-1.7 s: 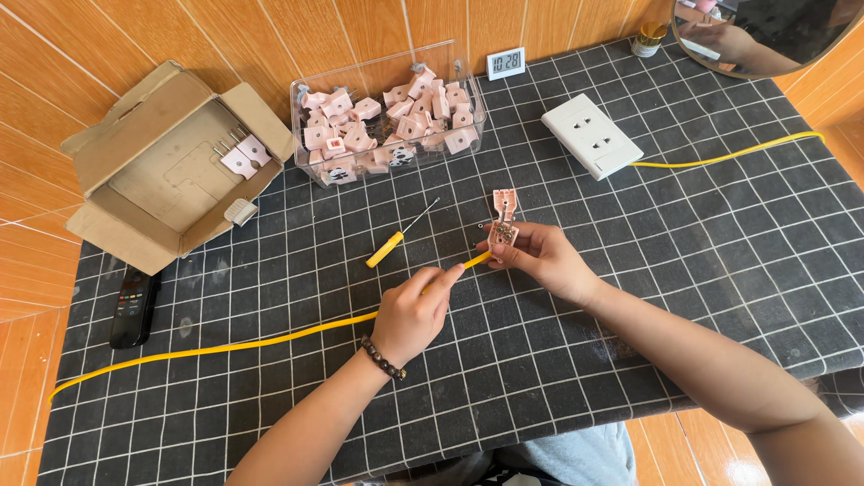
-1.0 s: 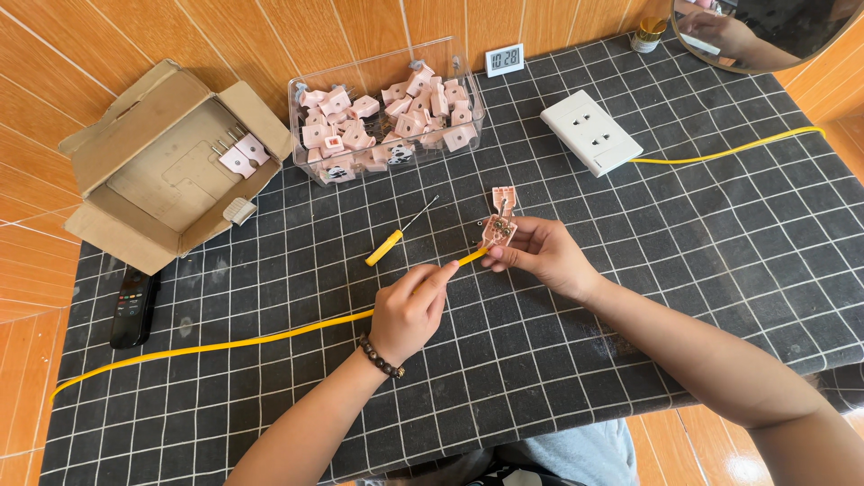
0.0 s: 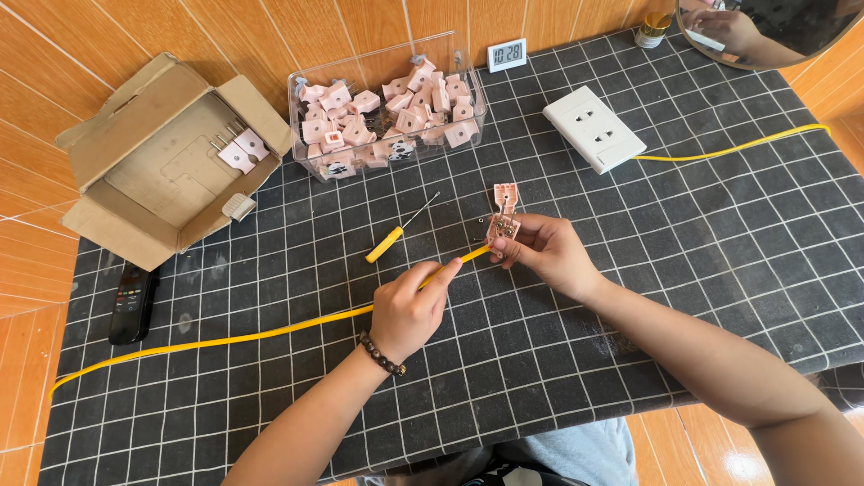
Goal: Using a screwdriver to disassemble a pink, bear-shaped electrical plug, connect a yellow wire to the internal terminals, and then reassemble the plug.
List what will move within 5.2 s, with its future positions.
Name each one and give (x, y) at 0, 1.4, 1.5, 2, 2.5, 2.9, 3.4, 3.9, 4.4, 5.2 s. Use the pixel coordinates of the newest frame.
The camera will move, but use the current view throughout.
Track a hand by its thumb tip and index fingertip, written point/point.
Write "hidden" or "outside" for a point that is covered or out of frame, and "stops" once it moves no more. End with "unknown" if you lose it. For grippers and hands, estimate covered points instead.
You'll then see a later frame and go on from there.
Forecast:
pink plug body with prongs: (502, 229) (471, 279) (471, 281) (475, 287) (477, 272) (483, 263) (489, 255) (499, 243) (492, 246) (486, 254)
pink plug cover half: (505, 197) (505, 197) (505, 197) (505, 197) (505, 197) (505, 197) (505, 197) (511, 195) (503, 212) (485, 248)
yellow wire: (277, 332) (268, 354) (269, 353) (269, 354) (268, 358) (270, 364) (272, 359) (287, 357) (278, 360) (268, 353)
left hand: (439, 277)/(461, 262) (459, 281)/(465, 260) (464, 282)/(467, 265) (472, 284)/(472, 272) (468, 272)/(469, 263) (482, 283)/(486, 285) (489, 273)/(487, 288) (523, 211)/(524, 177) (452, 257)/(450, 231) (486, 270)/(488, 247)
right hand: (493, 245)/(487, 222) (469, 289)/(461, 275) (468, 292)/(459, 277) (468, 298)/(466, 287) (466, 280)/(459, 280) (479, 261)/(474, 273) (484, 246)/(468, 247) (497, 233)/(483, 243) (487, 238)/(472, 246) (478, 254)/(467, 245)

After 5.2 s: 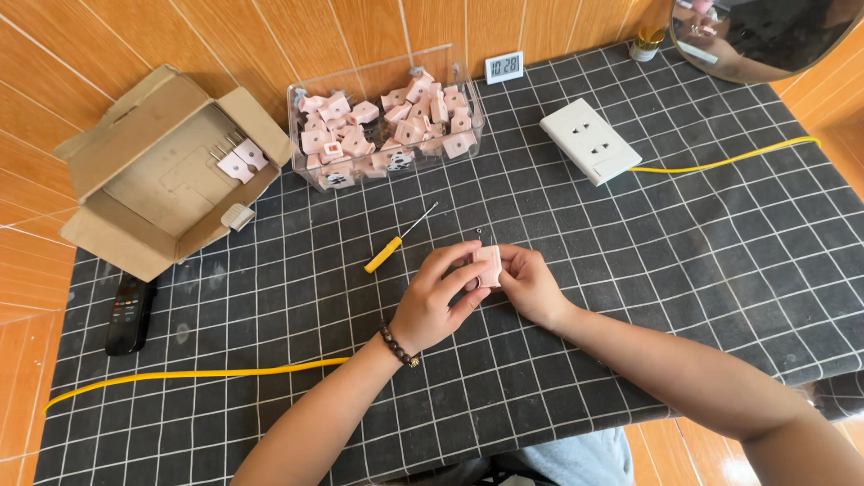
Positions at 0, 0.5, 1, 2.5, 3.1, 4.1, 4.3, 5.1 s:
pink plug body with prongs: (487, 269) (485, 264) (487, 261) (464, 276) (465, 284) (470, 287) (471, 289) (464, 280)
pink plug cover half: (487, 265) (485, 261) (488, 258) (464, 277) (464, 285) (469, 288) (470, 289) (464, 281)
left hand: (488, 286)/(490, 264) (480, 279)/(489, 263) (482, 284)/(490, 261) (460, 244)/(461, 292) (470, 247)/(471, 297) (470, 255)/(472, 296) (471, 253)/(472, 296) (464, 248)/(463, 297)
right hand: (480, 268)/(469, 258) (485, 269)/(467, 249) (476, 270)/(465, 250) (496, 248)/(494, 244) (481, 275)/(478, 268) (468, 281)/(461, 264) (472, 286)/(464, 267) (492, 245)/(493, 238)

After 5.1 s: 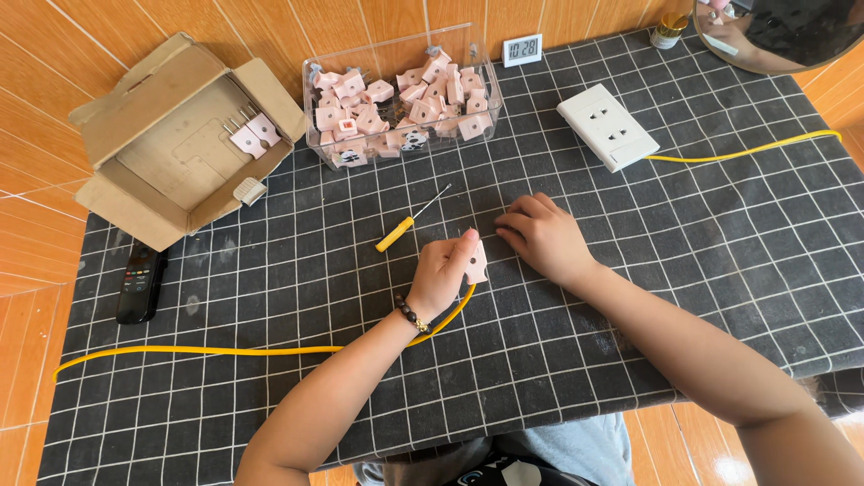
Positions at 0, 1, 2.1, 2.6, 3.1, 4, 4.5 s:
pink plug body with prongs: (475, 262) (477, 272) (489, 257) (530, 191) (529, 191) (521, 194) (517, 198)
pink plug cover half: (475, 262) (477, 272) (489, 257) (530, 191) (529, 191) (521, 194) (515, 198)
yellow wire: (281, 352) (285, 353) (285, 349) (301, 311) stops
yellow-handled screwdriver: (408, 223) (408, 223) (408, 223) (415, 208) (462, 217) (468, 230) (483, 230)
left hand: (477, 229)/(472, 279) (475, 238)/(469, 282) (474, 232)/(481, 274) (407, 200)/(416, 193) (461, 226)/(459, 212) (470, 233)/(460, 230) (480, 245)/(479, 234)
right hand: (502, 230)/(503, 223) (486, 250)/(471, 265) (476, 277)/(481, 265) (516, 205)/(524, 200) (515, 204)/(525, 200) (506, 208)/(520, 200) (503, 211)/(516, 203)

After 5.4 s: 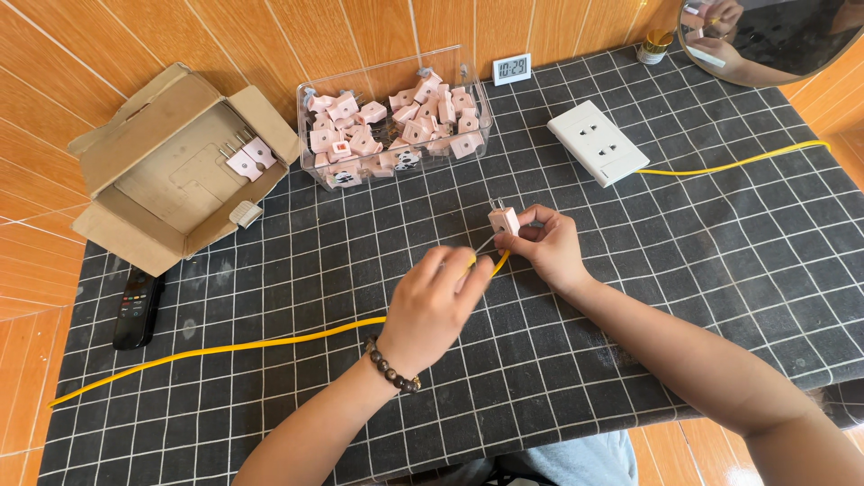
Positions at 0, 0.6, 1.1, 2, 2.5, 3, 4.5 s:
yellow-handled screwdriver: (473, 259) (471, 259) (468, 256) (474, 255) (474, 253) (463, 251) (456, 248)
left hand: (474, 268)/(492, 260) (472, 267)/(483, 258) (470, 263)/(462, 243) (478, 267)/(488, 258) (471, 258)/(477, 243) (470, 260)/(466, 236) (454, 254)/(455, 243)
right hand: (494, 238)/(505, 228) (495, 237)/(506, 226) (495, 235)/(506, 223) (494, 236)/(503, 223) (495, 237)/(503, 225) (497, 234)/(504, 222) (506, 230)/(518, 215)

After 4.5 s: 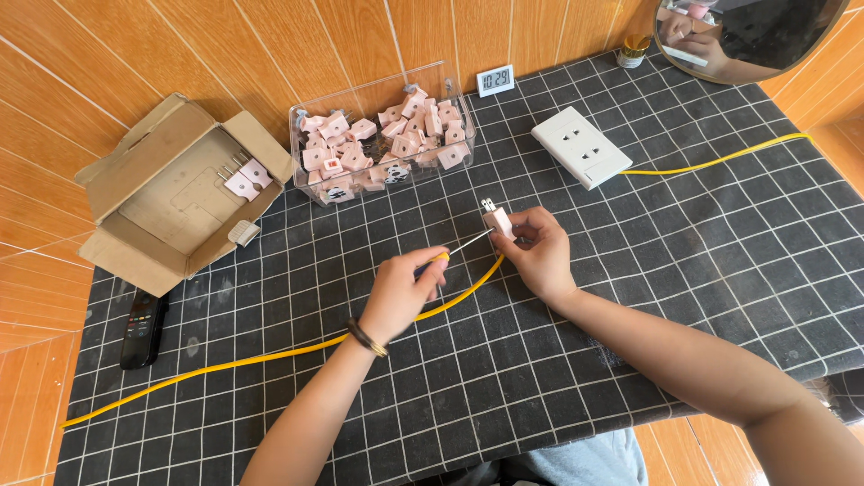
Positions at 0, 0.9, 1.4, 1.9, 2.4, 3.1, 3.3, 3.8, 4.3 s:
pink plug body with prongs: (498, 223) (502, 224) (496, 226) (493, 222) (499, 248) (497, 300) (493, 299) (455, 268) (449, 261)
pink plug cover half: (495, 224) (499, 225) (494, 228) (490, 223) (493, 252) (498, 300) (494, 299) (457, 268) hidden
yellow wire: (297, 351) (298, 351) (296, 357) (295, 360) (295, 390) (274, 402) (269, 396) (257, 365) (253, 354)
yellow-handled screwdriver: (444, 257) (452, 249) (430, 246) (400, 245) stops
white power socket with cord: (581, 147) (581, 147) (581, 147) (581, 147) (581, 147) (579, 148) (575, 152) (482, 270) (476, 278)
left hand: (444, 263)/(445, 252) (437, 262)/(452, 250) (424, 249)/(434, 238) (519, 328)/(524, 326) (494, 297)/(483, 265) (498, 316)/(492, 294) (494, 310)/(488, 289) (454, 271)/(454, 256) (462, 270)/(453, 256)
right hand: (495, 237)/(506, 221) (497, 234)/(508, 221) (492, 240)/(500, 224) (507, 218)/(493, 213) (508, 237)/(485, 234) (564, 180)/(614, 130) (566, 184)/(608, 141) (493, 303)/(481, 235) (483, 317)/(475, 246)

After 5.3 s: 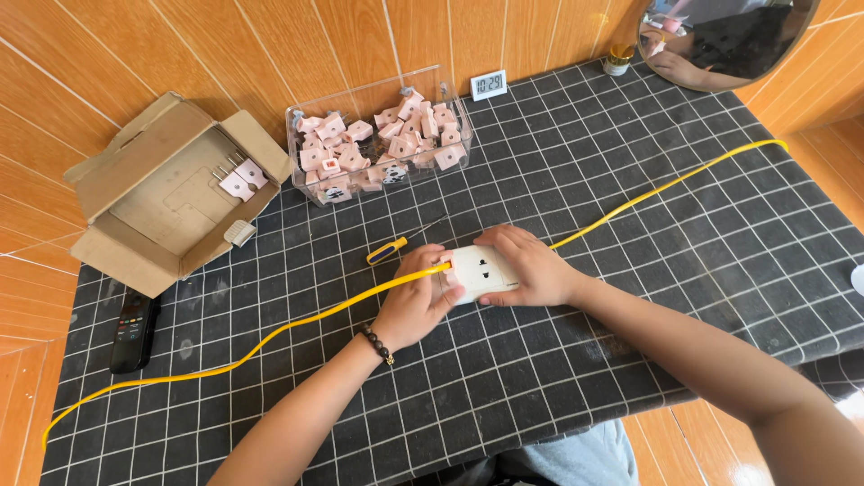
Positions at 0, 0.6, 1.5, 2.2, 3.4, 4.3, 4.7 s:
left hand: (465, 289)/(448, 261) (461, 309)/(453, 249) (461, 305)/(448, 241) (461, 304)/(453, 245) (461, 304)/(445, 238) stops
right hand: (479, 304)/(477, 244) (485, 303)/(473, 235) (485, 303)/(470, 236) (484, 302)/(470, 243) (484, 302)/(469, 232) (484, 303)/(470, 229) (486, 304)/(476, 222)

